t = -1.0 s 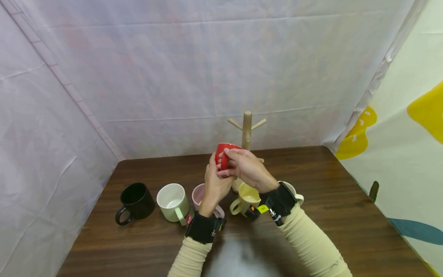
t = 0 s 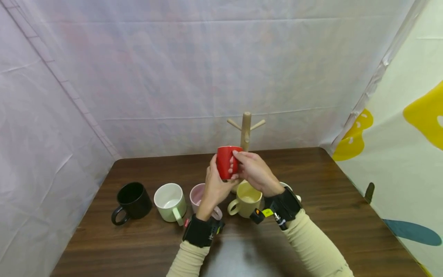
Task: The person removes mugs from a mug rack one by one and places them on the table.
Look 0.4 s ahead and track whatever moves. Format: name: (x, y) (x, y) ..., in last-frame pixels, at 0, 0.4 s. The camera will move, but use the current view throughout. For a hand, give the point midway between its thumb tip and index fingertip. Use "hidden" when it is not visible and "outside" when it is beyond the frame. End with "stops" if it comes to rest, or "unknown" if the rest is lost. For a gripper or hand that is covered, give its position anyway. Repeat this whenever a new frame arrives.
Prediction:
right hand: (229, 157) (239, 157)

